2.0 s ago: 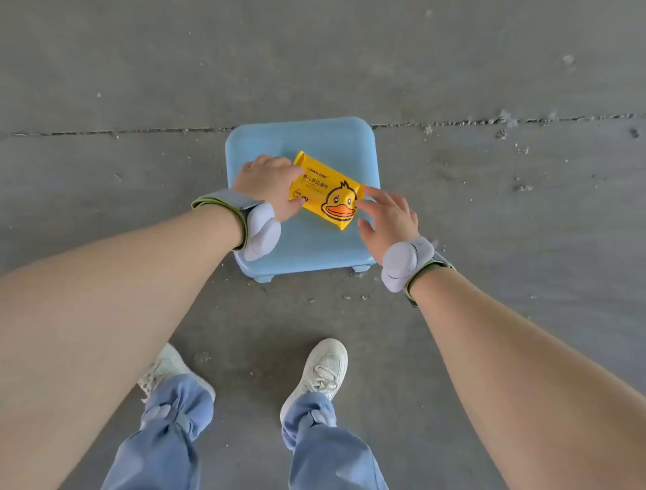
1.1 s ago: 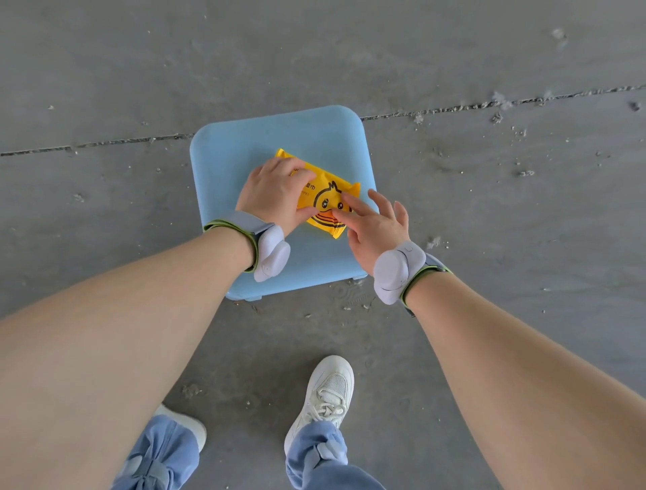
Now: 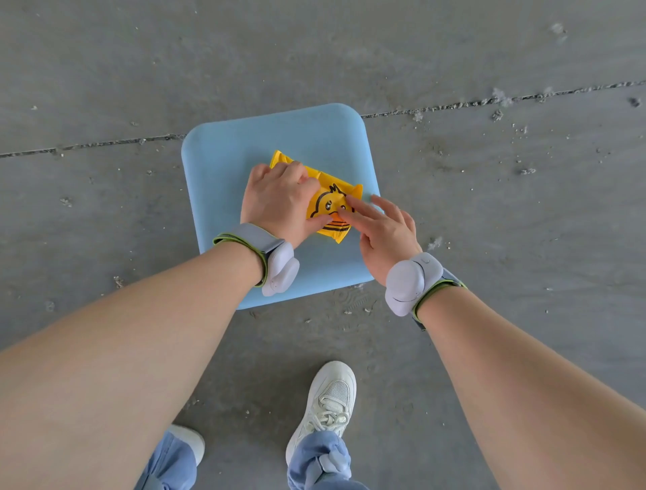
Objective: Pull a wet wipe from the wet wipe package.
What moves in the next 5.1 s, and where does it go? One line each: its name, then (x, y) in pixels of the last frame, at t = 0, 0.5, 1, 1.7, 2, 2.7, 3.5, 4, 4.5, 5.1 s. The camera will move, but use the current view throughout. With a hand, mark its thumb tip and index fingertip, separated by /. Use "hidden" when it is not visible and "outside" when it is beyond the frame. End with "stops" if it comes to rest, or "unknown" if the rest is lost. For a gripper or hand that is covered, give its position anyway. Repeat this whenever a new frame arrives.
yellow duck wet wipe package: (313, 196) (313, 197) (314, 199) (314, 199) (314, 197) (314, 196) (308, 197) (300, 193) (299, 193) (303, 197)
left hand: (325, 220)/(306, 197) (318, 215)/(316, 199) (322, 219)/(317, 206) (323, 220)/(313, 210) (326, 204)/(316, 191) (319, 182)/(317, 184) (253, 166)/(256, 170) (259, 174)/(258, 175) (277, 200)/(279, 175) (293, 212)/(293, 169)
right hand: (370, 228)/(338, 204) (369, 240)/(337, 202) (365, 240)/(339, 202) (364, 239)/(338, 204) (369, 240)/(336, 210) (370, 242)/(339, 201) (360, 238)/(336, 204) (316, 191)/(312, 193) (314, 190)/(318, 187) (357, 172)/(356, 176)

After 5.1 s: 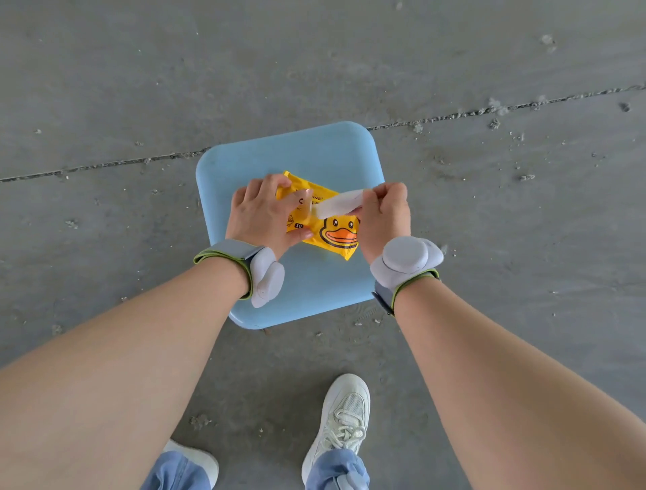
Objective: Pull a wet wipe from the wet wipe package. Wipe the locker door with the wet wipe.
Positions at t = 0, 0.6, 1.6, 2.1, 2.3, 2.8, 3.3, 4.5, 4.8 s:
yellow duck wet wipe package: (320, 215) (337, 219) (332, 220) (324, 224) (324, 224) (324, 224) (324, 224) hidden hidden
white wet wipe: (339, 204) (351, 215) (413, 222) (377, 193) (341, 133) hidden hidden hidden hidden
left hand: (308, 230)/(306, 187) (327, 233)/(323, 193) (322, 237)/(322, 217) (249, 171)/(251, 144) (206, 97)/(221, 82) unknown
right hand: (371, 189)/(371, 193) (352, 210)/(354, 223) (433, 213)/(418, 228) (406, 179)/(383, 188) (378, 114)/(355, 129) unknown

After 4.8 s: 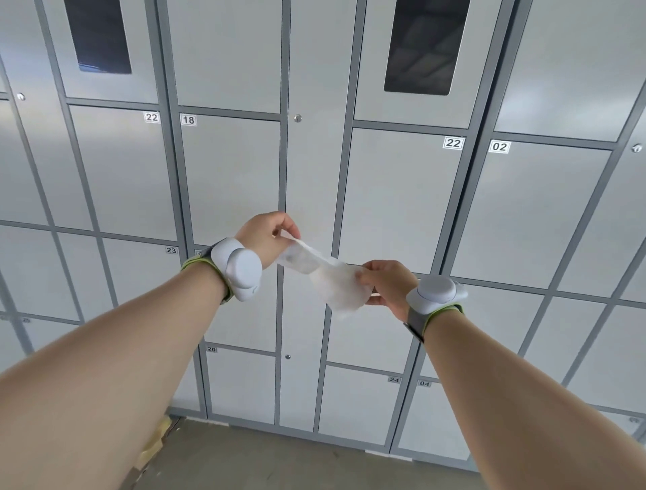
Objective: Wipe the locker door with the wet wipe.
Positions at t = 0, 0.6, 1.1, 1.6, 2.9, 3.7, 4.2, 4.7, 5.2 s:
white wet wipe: (328, 276) (276, 234) (248, 214) (236, 204) (264, 188) (258, 186) (254, 178) (250, 163) (248, 149)
left hand: (298, 241)/(299, 238) (272, 196)/(275, 198) (240, 192)/(240, 198) (233, 194)/(232, 198) (238, 171)/(241, 172) (234, 163)/(236, 168) (238, 163)/(230, 155) (228, 149)/(229, 150) (224, 136)/(228, 135)
right hand: (359, 279)/(354, 279) (278, 229)/(276, 227) (252, 202)/(247, 203) (240, 192)/(234, 192) (286, 185)/(280, 184) (280, 170)/(271, 174) (272, 173)/(268, 163) (273, 152)/(271, 152) (275, 140)/(273, 146)

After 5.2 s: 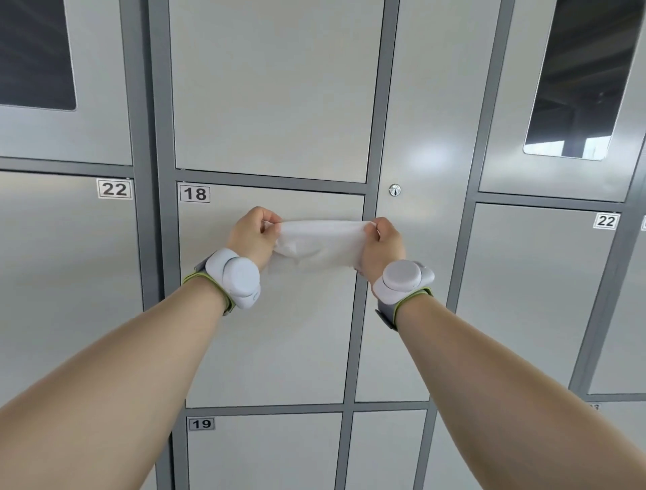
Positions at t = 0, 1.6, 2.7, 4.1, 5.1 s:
white wet wipe: (320, 245) (365, 108) (377, 78) (331, 39) (331, 10)
left hand: (274, 223)/(278, 220) (266, 86)/(258, 55) (270, 57)/(258, 8) (251, 25)/outside outside
right hand: (371, 227)/(362, 236) (383, 103)/(377, 66) (389, 63)/(387, 33) (324, 48)/(321, 4) (322, 21)/outside

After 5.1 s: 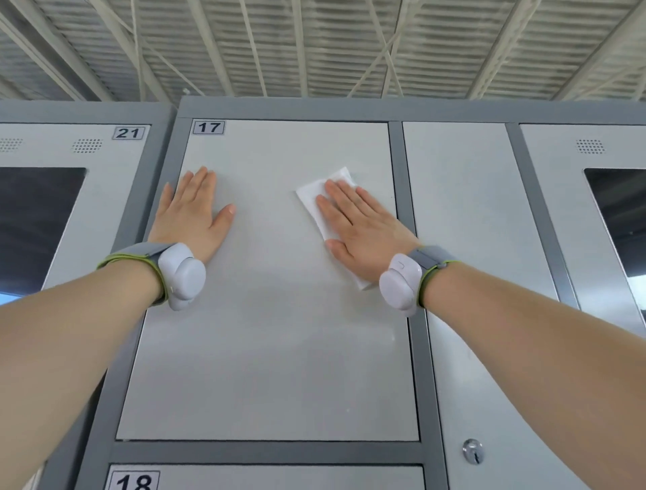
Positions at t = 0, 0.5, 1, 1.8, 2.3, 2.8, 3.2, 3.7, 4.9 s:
white wet wipe: (338, 222) (378, 167) (331, 180) (351, 158) (296, 173) (327, 157) (269, 157) (279, 164) (214, 150)
left hand: (227, 202)/(207, 168) (217, 186)/(202, 154) (218, 186)/(202, 153) (219, 187)/(203, 153) (216, 186)/(201, 155) (173, 174)/(166, 146) (168, 180)/(168, 152) (162, 178)/(166, 152) (143, 188)/(143, 159)
right hand: (329, 234)/(321, 190) (359, 166)/(375, 133) (316, 182)/(317, 142) (330, 154)/(344, 130) (272, 178)/(265, 145) (293, 160)/(309, 128) (232, 163)/(245, 129) (239, 171)/(263, 136) (174, 160)/(186, 127)

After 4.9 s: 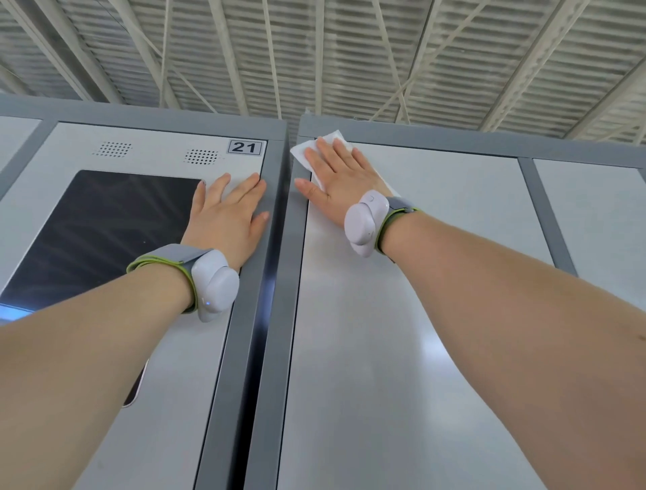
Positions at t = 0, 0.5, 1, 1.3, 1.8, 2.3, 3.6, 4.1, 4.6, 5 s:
white wet wipe: (339, 173) (347, 219) (358, 214) (354, 240) (403, 241) (384, 250) (446, 294) (512, 277) (512, 295) (531, 258)
left hand: (261, 207)/(260, 176) (258, 220)/(250, 189) (262, 218)/(252, 196) (264, 231)/(256, 206) (276, 244)/(271, 211) (277, 249)/(282, 215) (288, 254)/(284, 219) (347, 262)/(303, 220) (349, 266)/(304, 224) (352, 270)/(301, 225)
right hand: (301, 179)/(308, 146) (314, 246)/(298, 201) (317, 227)/(317, 183) (315, 268)/(302, 222) (364, 252)/(357, 207) (346, 269)/(338, 220) (433, 293)/(394, 262) (505, 274)/(473, 231) (513, 288)/(482, 250) (517, 252)/(515, 212)

